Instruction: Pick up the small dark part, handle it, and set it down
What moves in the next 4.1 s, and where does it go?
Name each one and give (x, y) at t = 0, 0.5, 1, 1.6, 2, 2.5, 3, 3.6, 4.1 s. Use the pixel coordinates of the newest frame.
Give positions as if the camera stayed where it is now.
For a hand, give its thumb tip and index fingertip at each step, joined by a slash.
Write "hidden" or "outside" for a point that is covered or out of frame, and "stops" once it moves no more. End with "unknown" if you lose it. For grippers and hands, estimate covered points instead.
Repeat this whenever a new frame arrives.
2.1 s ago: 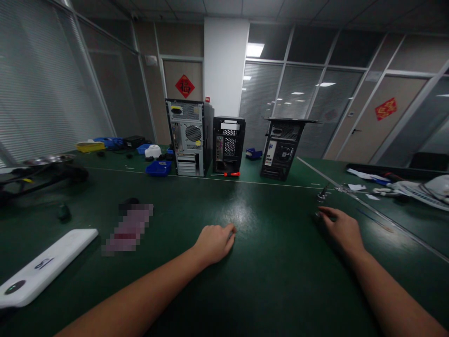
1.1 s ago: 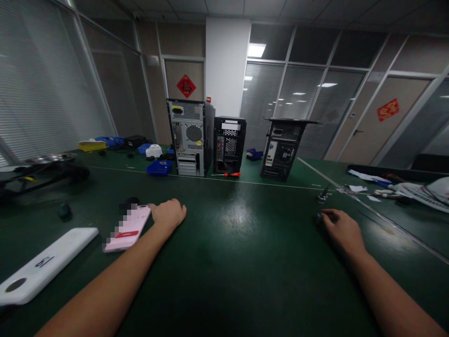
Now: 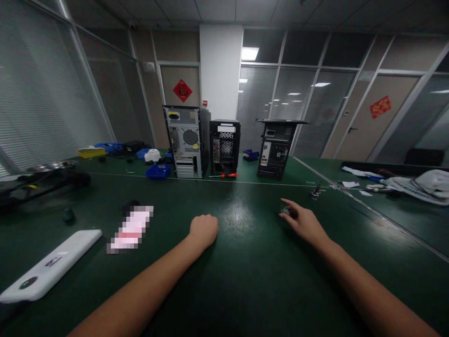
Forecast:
small dark cylindrical part: (286, 211) (255, 238) (250, 240) (299, 210) (322, 213) (316, 214) (318, 212) (316, 213) (315, 214)
left hand: (223, 223)/(216, 228) (248, 239)/(247, 239) (247, 245)/(243, 243) (243, 244)/(243, 239) (237, 236)/(237, 236) stops
right hand: (284, 215)/(282, 202) (255, 246)/(247, 227) (250, 246)/(240, 235) (294, 214)/(290, 208) (316, 214)/(319, 212) (314, 213)/(312, 210) (316, 211)/(314, 207) (318, 211)/(316, 210) (314, 212)/(317, 211)

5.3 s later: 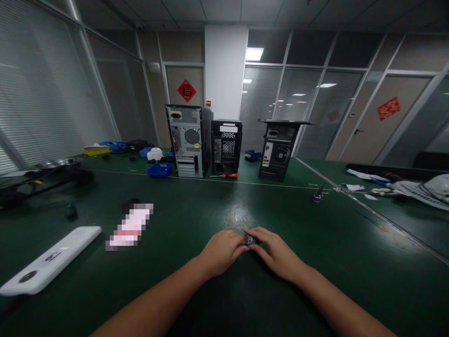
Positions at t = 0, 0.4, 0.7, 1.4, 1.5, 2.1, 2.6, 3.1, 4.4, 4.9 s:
small dark cylindrical part: (249, 240) (265, 227) (317, 215) (323, 217) (324, 217) (320, 218) (321, 218) (319, 217) (247, 242) (260, 235)
left hand: (247, 248)/(243, 249) (244, 247)/(243, 245) (237, 240)/(237, 239) (237, 241)/(236, 240) (237, 241)/(236, 240) (236, 241)/(236, 240) (236, 241)/(236, 241) (236, 241)/(236, 241) (245, 250)/(240, 250) (243, 250)/(241, 249)
right hand: (252, 245)/(242, 231) (266, 230)/(258, 218) (310, 213)/(311, 210) (322, 214)/(323, 211) (323, 213)/(324, 211) (321, 214)/(323, 214) (320, 212)/(322, 215) (317, 216)/(319, 211) (248, 250)/(239, 231) (257, 241)/(252, 226)

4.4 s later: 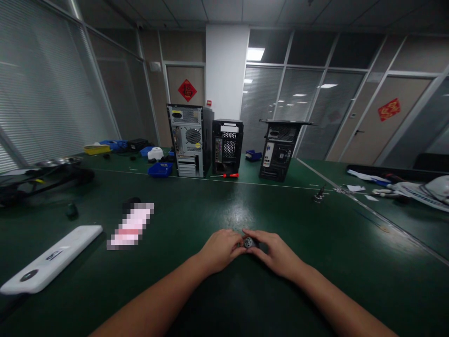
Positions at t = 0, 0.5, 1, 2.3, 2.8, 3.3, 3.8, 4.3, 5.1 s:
small dark cylindrical part: (249, 242) (261, 235) (245, 244) (249, 246) (249, 240) (252, 238) (252, 240) (254, 242) (286, 222)
left hand: (246, 250)/(241, 250) (244, 251)/(242, 249) (239, 243)/(238, 244) (238, 242)/(237, 243) (248, 251)/(241, 253) (247, 246)/(244, 247) (246, 246)/(244, 246) (247, 251)/(243, 250) (240, 246)/(242, 242)
right hand: (250, 251)/(241, 231) (259, 241)/(253, 227) (249, 251)/(237, 240) (251, 251)/(240, 239) (246, 245)/(242, 235) (247, 244)/(244, 236) (248, 245)/(245, 240) (251, 247)/(246, 243) (281, 223)/(277, 220)

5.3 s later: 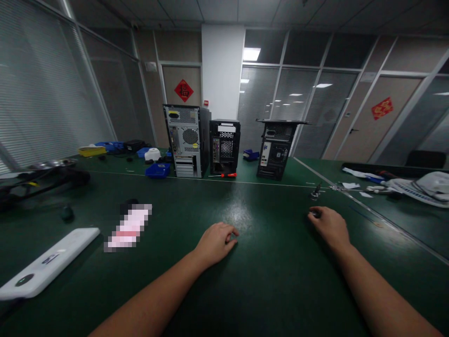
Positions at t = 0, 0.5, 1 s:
small dark cylindrical part: (314, 214) (326, 214) (329, 214)
right hand: (308, 213)/(309, 212) (322, 212)/(324, 210) (325, 211)/(325, 209)

